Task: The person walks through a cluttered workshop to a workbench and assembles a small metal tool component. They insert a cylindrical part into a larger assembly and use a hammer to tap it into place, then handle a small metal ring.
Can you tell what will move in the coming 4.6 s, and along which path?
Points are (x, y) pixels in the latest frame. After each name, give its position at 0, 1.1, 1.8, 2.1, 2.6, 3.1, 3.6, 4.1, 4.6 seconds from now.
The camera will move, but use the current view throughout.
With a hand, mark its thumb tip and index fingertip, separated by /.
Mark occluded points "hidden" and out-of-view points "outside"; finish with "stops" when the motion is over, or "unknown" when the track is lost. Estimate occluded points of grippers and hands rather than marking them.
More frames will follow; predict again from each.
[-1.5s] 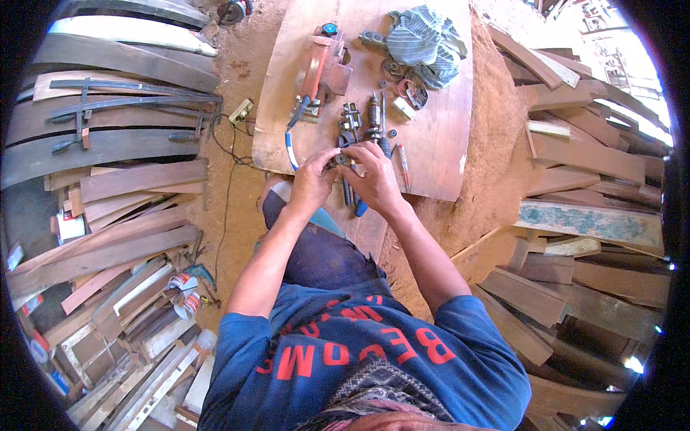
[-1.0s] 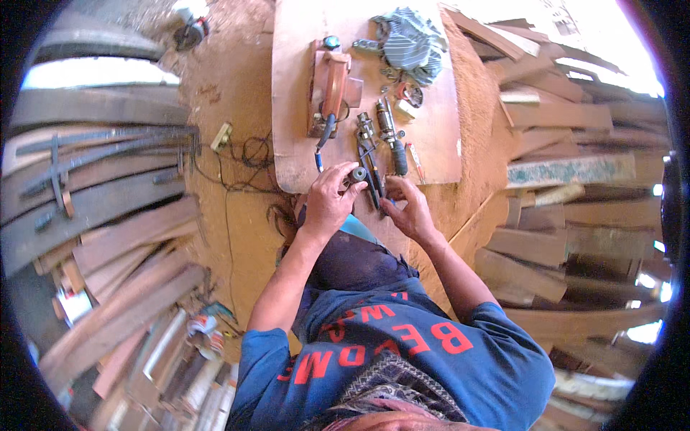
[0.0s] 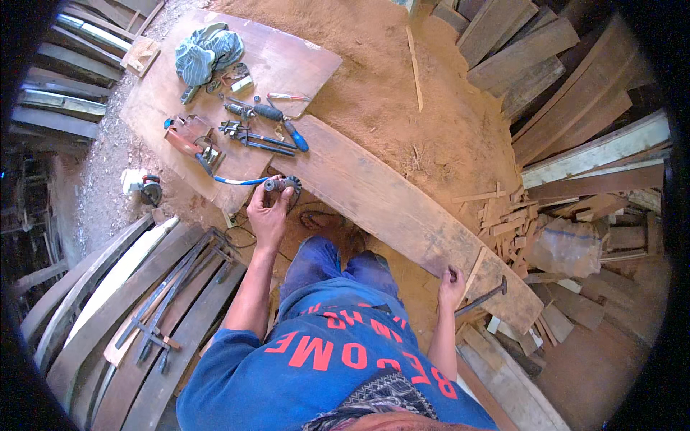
motor armature with fan and bearing: (282, 186) (229, 162) (226, 163) (247, 161) (315, 171) (336, 179) (345, 181) (340, 175) (348, 169)
small metal socket tube: hidden hidden hidden (258, 67) (398, 210) (398, 218) (360, 174) (354, 171) (353, 170)
left hand: (289, 189)/(279, 178) (238, 162)/(227, 154) (234, 165)/(224, 156) (255, 166)/(246, 154) (317, 178)/(315, 164) (341, 186)/(338, 173) (347, 186)/(346, 172) (342, 181)/(347, 166) (351, 173)/(354, 148)
right hand: (447, 271)/(450, 266) (228, 83)/(226, 81) (222, 86)/(221, 84) (256, 75)/(254, 67) (389, 212)/(394, 203) (391, 222)/(398, 211) (359, 181)/(363, 164) (361, 175)/(356, 164) (355, 175)/(355, 159)

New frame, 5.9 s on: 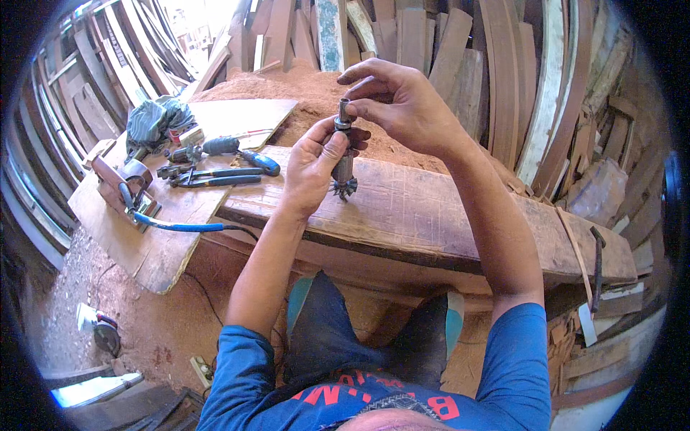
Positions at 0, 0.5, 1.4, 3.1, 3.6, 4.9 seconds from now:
motor armature with fan and bearing: (343, 159) (345, 159) (341, 160) (304, 158) (343, 162) (342, 161)
small metal socket tube: (343, 109) (344, 110) (336, 112) (288, 113) (341, 113) (345, 116)
dark-handled cross-peen hammer: (598, 265) (598, 265) (598, 265) (592, 245) (593, 132) (386, 66)
left hand: (342, 131)/(352, 119) (339, 129)/(353, 120) (320, 113)/(332, 112) (279, 122)/(290, 110) (324, 119)/(327, 117) (333, 119)/(332, 120)
right hand: (350, 108)/(343, 83) (351, 110)/(344, 96) (345, 111)/(340, 104) (587, 238)/(592, 231) (591, 145)/(592, 125) (417, 86)/(388, 50)

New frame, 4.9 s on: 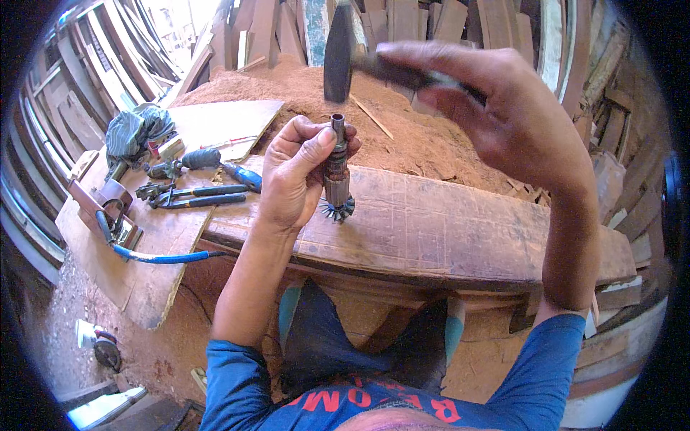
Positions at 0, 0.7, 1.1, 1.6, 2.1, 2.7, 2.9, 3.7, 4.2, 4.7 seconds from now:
small metal socket tube: (337, 126) (334, 128) (341, 128) (341, 126) (342, 126) (344, 125) (345, 131) (355, 140) (349, 146) (347, 145)
dark-handled cross-peen hammer: (404, 75) (395, 89) (430, 39) (410, 82) (471, 147) (467, 224) stops
left hand: (324, 131)/(322, 132) (323, 130)/(321, 132) (326, 131)/(323, 133) (328, 131)/(325, 131) (331, 132)/(327, 133) (330, 135)/(328, 131) (340, 147)/(333, 128) (354, 174)/(340, 134) (354, 173)/(344, 138) (352, 174)/(344, 139)
right hand: (430, 93)/(394, 46) (425, 95)/(385, 56) (438, 85)/(405, 32) (431, 118)/(395, 75) (473, 172)/(464, 140) (360, 133)/(338, 108) (354, 128)/(339, 109) (369, 141)/(364, 119) (367, 143)/(362, 135) (363, 144)/(361, 135)

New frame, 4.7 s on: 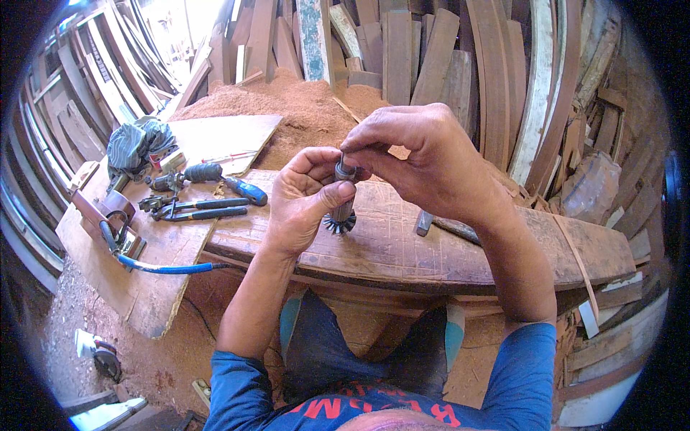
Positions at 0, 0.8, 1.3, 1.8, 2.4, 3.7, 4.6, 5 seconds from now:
small metal socket tube: (344, 159) (339, 153) (334, 150) (339, 148) (338, 149) (339, 148) (378, 156) (353, 155)
dark-handled cross-peen hammer: (457, 228) (457, 228) (456, 228) (436, 101) (396, 78) (454, 227) (450, 231) (450, 231)
left hand: (349, 186)/(341, 154) (340, 168)/(340, 155) (335, 164)/(336, 151) (335, 162)/(338, 151) (338, 161)/(341, 152) (335, 162)/(340, 148) (351, 186)/(333, 145) (351, 184)/(327, 147)
right hand: (359, 158)/(357, 150) (376, 156)/(373, 132) (459, 235)/(463, 219) (439, 122)/(419, 73) (413, 116)/(369, 74) (447, 230)/(441, 212) (388, 154)/(379, 133) (362, 159)/(359, 129)

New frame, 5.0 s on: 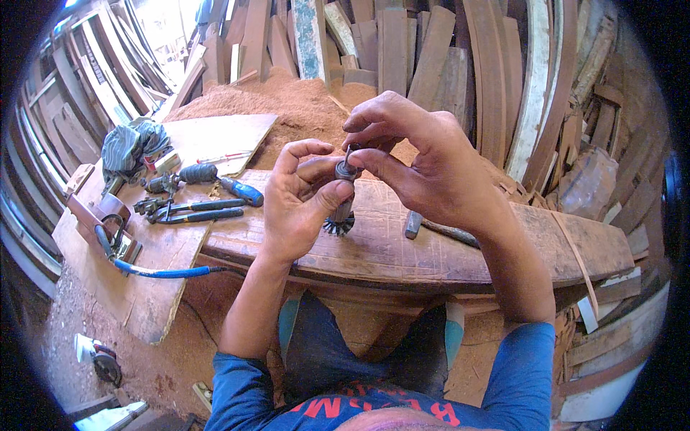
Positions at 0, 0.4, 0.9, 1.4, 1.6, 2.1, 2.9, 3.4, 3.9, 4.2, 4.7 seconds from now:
small metal socket tube: (351, 154) (349, 153) (346, 159) (332, 153) (340, 152) (340, 150) (341, 150) (335, 150) (339, 153) (350, 163) (377, 149)
dark-handled cross-peen hammer: (454, 233) (454, 233) (454, 233) (454, 233) (453, 229) (451, 117) (415, 75) (459, 119) (455, 237) stops
left hand: (350, 184)/(325, 146) (349, 183)/(324, 148) (349, 181)/(339, 147) (338, 166)/(337, 153) (342, 166)/(342, 154) (339, 165)/(340, 154) (343, 163)/(343, 152) (338, 164)/(341, 150) (343, 165)/(343, 151) (352, 181)/(346, 155) (353, 191)/(330, 144)
right hand: (361, 159)/(358, 128) (356, 160)/(359, 140) (364, 159)/(358, 148) (413, 182)/(408, 156) (454, 239)/(457, 220) (453, 146)/(442, 98) (426, 119)/(392, 68) (458, 153)/(449, 115) (433, 184)/(425, 161) (362, 164)/(344, 144) (389, 149)/(388, 138)

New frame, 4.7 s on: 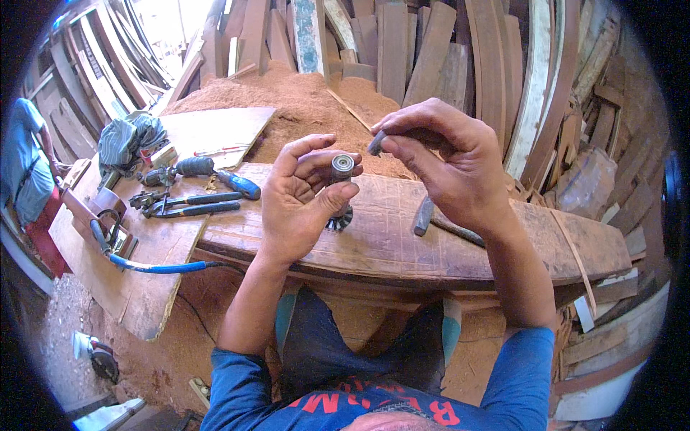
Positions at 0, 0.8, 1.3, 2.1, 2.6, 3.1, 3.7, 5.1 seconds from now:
small metal socket tube: (376, 142) (344, 154) (343, 150) (344, 143) (341, 144) (345, 145) (307, 137) (316, 150)
dark-handled cross-peen hammer: (458, 231) (458, 231) (458, 231) (478, 145) (434, 74) (459, 37) (458, 216) (472, 235)
left hand: (352, 185)/(328, 137) (351, 184)/(327, 144) (346, 162)/(343, 149) (342, 157)/(344, 147) (343, 157)/(345, 147) (345, 158)/(347, 149) (313, 146)/(313, 131) (312, 155)/(323, 155)
right hand: (389, 143)/(388, 131) (359, 151)/(349, 139) (363, 154)/(350, 136) (466, 165)/(468, 130) (426, 127)/(400, 72) (440, 101)/(420, 44) (450, 221)/(450, 208) (351, 205)/(353, 174)

